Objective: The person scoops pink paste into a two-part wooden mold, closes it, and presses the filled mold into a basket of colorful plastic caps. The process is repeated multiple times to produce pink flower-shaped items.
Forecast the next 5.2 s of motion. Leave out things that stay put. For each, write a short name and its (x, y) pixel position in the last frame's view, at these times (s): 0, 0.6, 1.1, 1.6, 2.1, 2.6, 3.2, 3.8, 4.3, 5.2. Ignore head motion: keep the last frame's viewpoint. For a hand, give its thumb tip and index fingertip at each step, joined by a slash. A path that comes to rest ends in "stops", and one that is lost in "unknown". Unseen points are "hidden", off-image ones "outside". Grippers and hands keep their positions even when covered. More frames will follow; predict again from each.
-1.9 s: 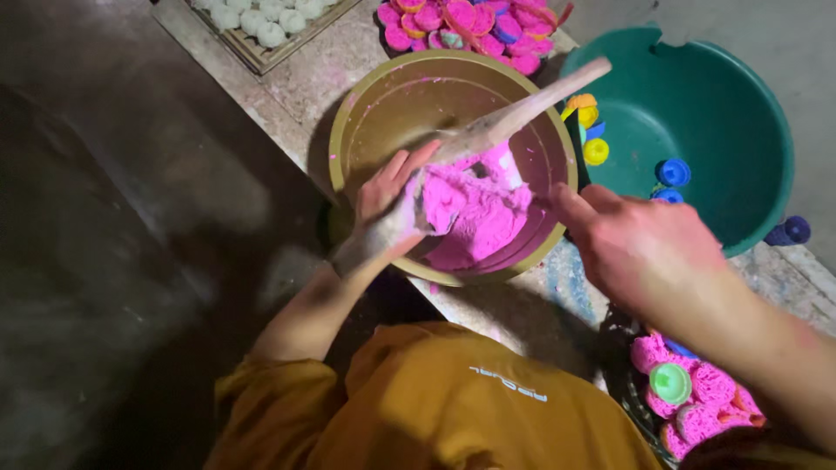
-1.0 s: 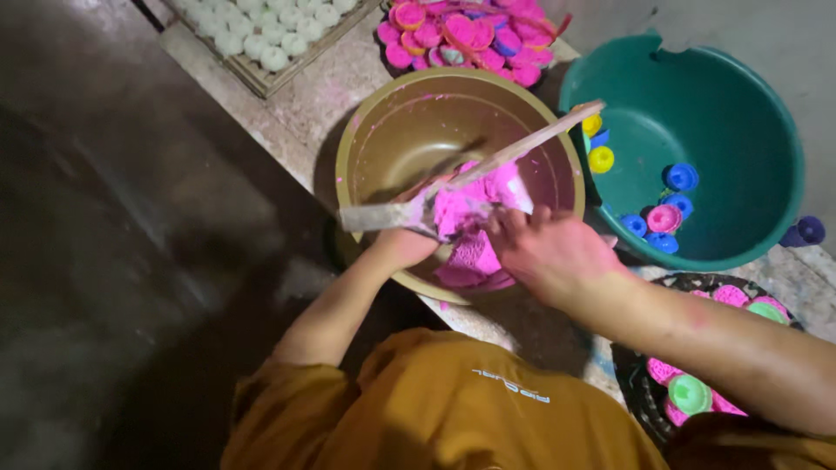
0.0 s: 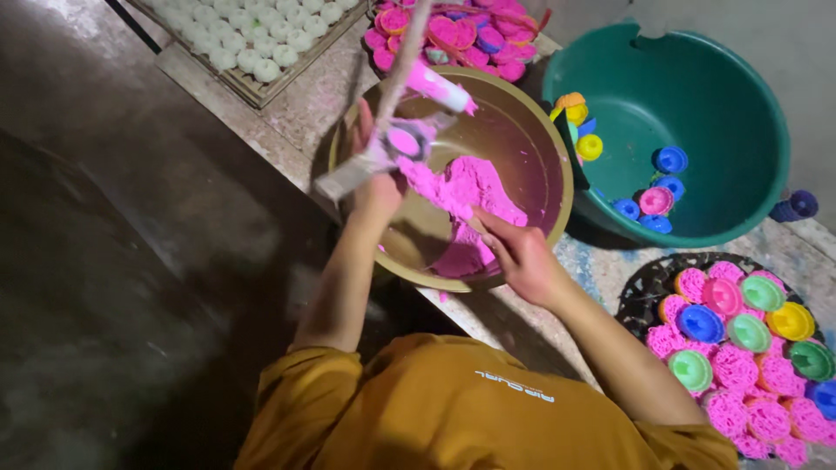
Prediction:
wooden press half with brass barrel: (398, 144) (639, 329) outside outside (814, 436) (798, 410) (803, 410) (819, 406) outside outside
wooden press half with white plunger: (402, 72) outside outside outside outside outside outside outside outside outside
thin metal spatula: (464, 215) (516, 250) (554, 276) stops
black basket of colorful molds: (731, 350) (731, 350) (731, 350) (731, 350) (731, 350) (731, 350) (731, 350) (731, 350) (731, 350) (720, 387)
left hand: (414, 144)/(387, 112) (661, 377)/(684, 344) outside outside (801, 311)/outside (787, 297)/(818, 312) (791, 290)/(823, 307) (805, 288)/outside (705, 379)/(740, 352) (631, 360)/(628, 345)
right hand: (490, 242)/(480, 212) outside outside outside outside outside outside outside outside outside

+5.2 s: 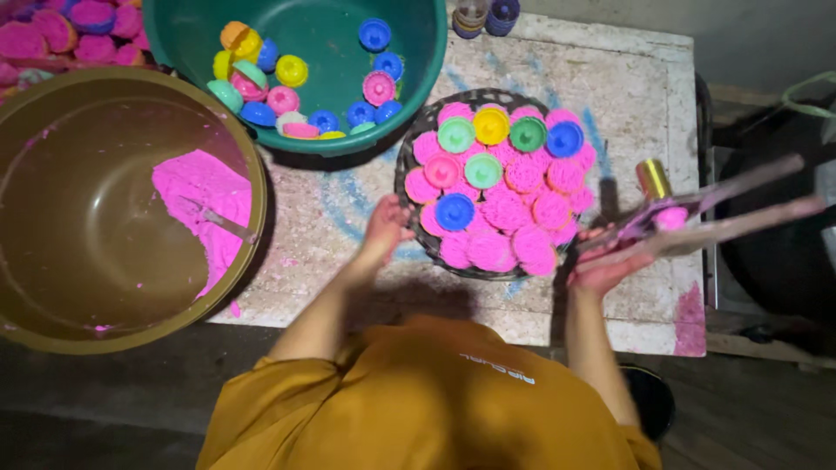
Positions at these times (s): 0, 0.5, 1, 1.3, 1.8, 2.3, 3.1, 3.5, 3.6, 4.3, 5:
wooden press half with brass barrel: (666, 215) (649, 143) (486, 211) (471, 204) (460, 203) (458, 196) (476, 181) (546, 159) (537, 169) (241, 432) outside
wooden press half with white plunger: (686, 239) (691, 154) (522, 191) (505, 192) (494, 193) (490, 187) (512, 184) (581, 163) (573, 173) (245, 464) outside
black basket of colorful molds: (490, 183) (476, 160) (462, 159) stops
left hand: (409, 209)/(404, 197) (404, 219)/(367, 194) (396, 100)/(428, 117) (406, 111)/(425, 128) (408, 116)/(420, 127) (407, 101)/(418, 116) (436, 139)/(458, 132) (428, 227)/(454, 193) (427, 235)/(448, 199) (214, 454)/(243, 392) (19, 353)/(31, 331)
right hand: (666, 260)/(615, 231) (693, 210)/(627, 190) (567, 217)/(560, 262) (542, 219)/(549, 255) (527, 221)/(539, 256) (526, 210)/(539, 249) (542, 215)/(530, 227) (593, 216)/(567, 219) (581, 231)/(558, 226) (254, 462)/(285, 394) outside

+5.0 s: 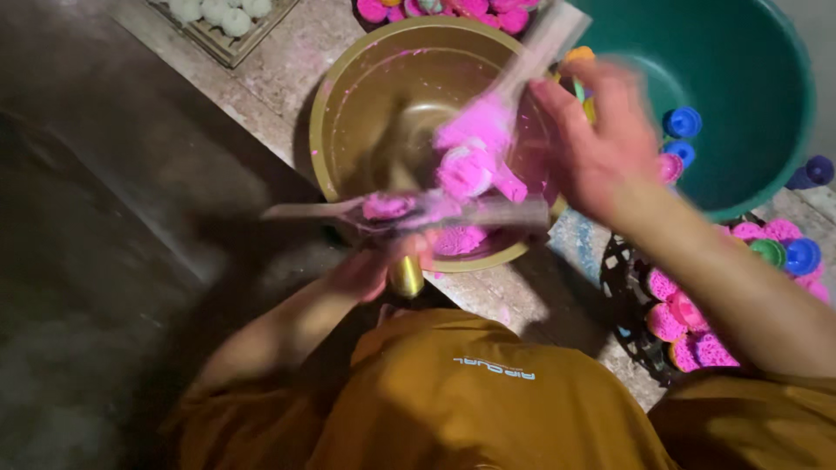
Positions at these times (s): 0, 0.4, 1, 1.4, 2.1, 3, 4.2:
wooden press half with brass barrel: (398, 211) (372, 213) (385, 201) (386, 201) (421, 201) (388, 165) (387, 166)
wooden press half with white plunger: (486, 124) (380, 117) (386, 101) (388, 103) (483, 129) (436, 87) (432, 91)
thin metal spatula: hidden hidden hidden (512, 232) (508, 175) (491, 176) (501, 172)
left hand: (419, 253)/(432, 241) (405, 192)/(399, 175) (359, 182)/(364, 165) (383, 174)/(383, 146) (431, 182)/(418, 137) (406, 162)/(392, 116) (416, 169)/(395, 107)
right hand: (554, 152)/(560, 108) (516, 179)/(511, 169) (515, 223)/(514, 223) (551, 244)/(558, 241) (568, 185)/(515, 172) (581, 217)/(541, 175) (597, 217)/(533, 178)

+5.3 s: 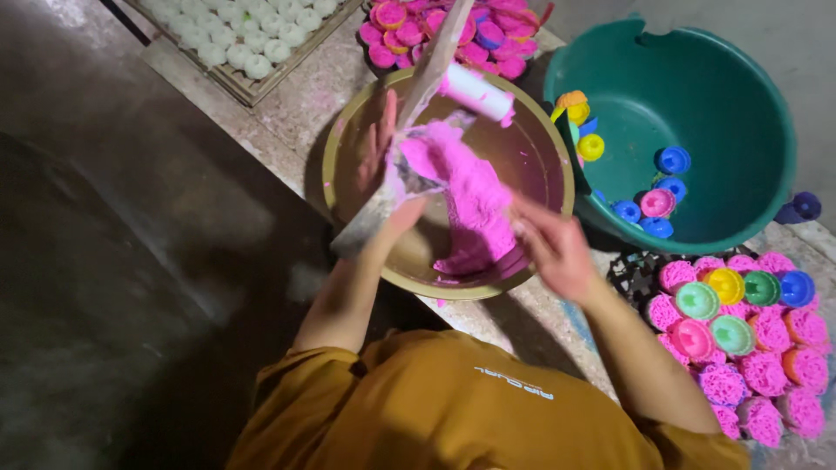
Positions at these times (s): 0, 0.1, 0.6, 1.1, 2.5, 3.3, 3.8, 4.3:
wooden press half with brass barrel: (415, 167) (436, 166) (425, 144) (620, 355) outside (771, 334) (790, 329) (793, 318)
wooden press half with white plunger: (434, 68) (450, 52) (479, 62) outside outside outside outside outside
thin metal spatula: (496, 198) (501, 181) (503, 221) (508, 227) stops
left hand: (436, 150)/(397, 89) (448, 159)/(393, 88) (452, 179)/(456, 170) (623, 386)/(658, 370) outside (747, 227)/(782, 225) (756, 226)/(796, 225) (772, 212)/(816, 217)
right hand: (510, 229)/(504, 202) (513, 204)/(510, 177) (533, 225)/(527, 193) outside outside outside/(825, 425) outside/(823, 408) outside/(831, 410)

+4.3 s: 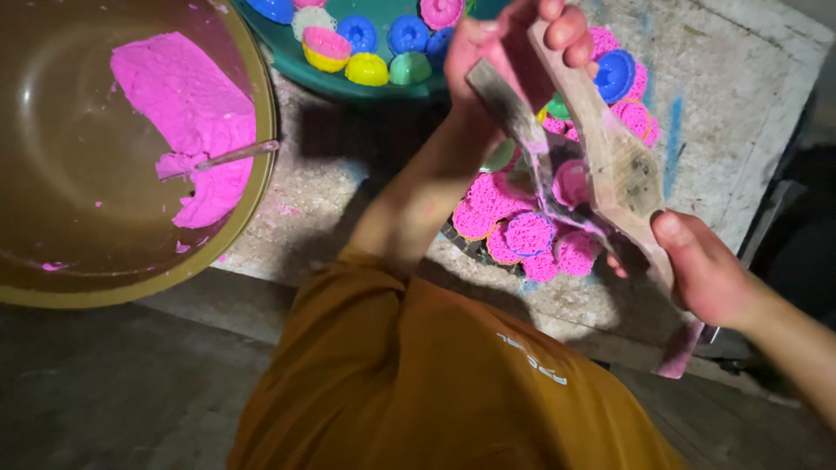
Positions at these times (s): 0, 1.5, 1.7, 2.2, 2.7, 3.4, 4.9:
wooden press half with brass barrel: (551, 183) (569, 162) (566, 151) (576, 148) (577, 137) (619, 120) (720, 246)
wooden press half with white plunger: (624, 176) (634, 153) (630, 145) (633, 139) (635, 125) (674, 126) (731, 275)
left hand: (493, 28)/(552, 19) (522, 6)/(546, 14) outside/(543, 9) outside/(541, 0) outside (566, 77)/(581, 67) (454, 268)/(463, 237)
right hand: (664, 219)/(615, 252) (669, 194)/(627, 239) (658, 187)/(655, 231) (663, 178)/(649, 219) (665, 169)/(651, 217) (704, 179)/(660, 183) (703, 307)/(657, 250)

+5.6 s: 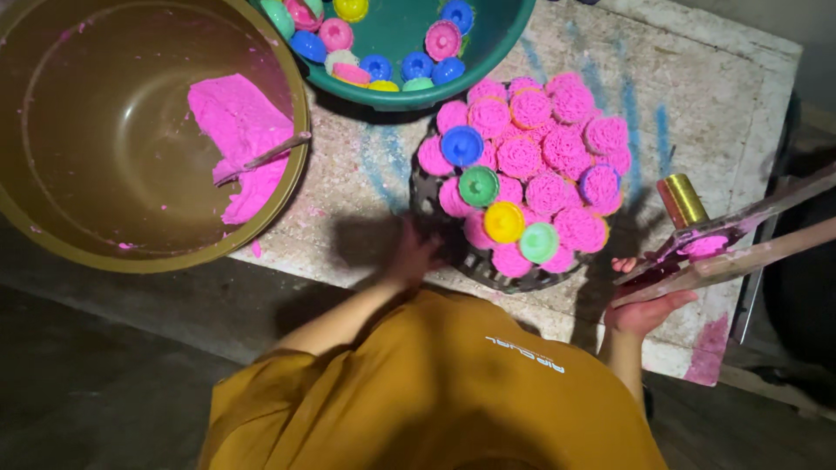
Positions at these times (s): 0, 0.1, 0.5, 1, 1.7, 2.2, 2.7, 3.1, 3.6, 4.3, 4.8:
wooden press half with brass barrel: (703, 242) (701, 239) (656, 209) (527, 194) (495, 177) (496, 173) (521, 166) (570, 132) (347, 336) outside outside
wooden press half with white plunger: (716, 268) (714, 265) (697, 216) (564, 175) (528, 172) (528, 167) (554, 168) (607, 143) (369, 382) (44, 459) outside
left hand: (440, 237)/(429, 215) (451, 252)/(443, 228) (406, 206)/(387, 190) (442, 63)/(485, 85) (419, 53)/(454, 90) (427, 46)/(458, 82) (444, 66)/(504, 86) (489, 198)/(488, 149) (367, 328)/(401, 299) outside (48, 250)/(40, 217)
right hand: (701, 303)/(652, 258) (700, 300)/(651, 255) (690, 271)/(624, 236) (605, 193)/(588, 248) (565, 200)/(563, 234) (566, 191)/(567, 221) (587, 198)/(588, 221) (622, 191)/(598, 196) (430, 421)/(437, 336) (15, 466)/(104, 408) (70, 144)/(16, 109)

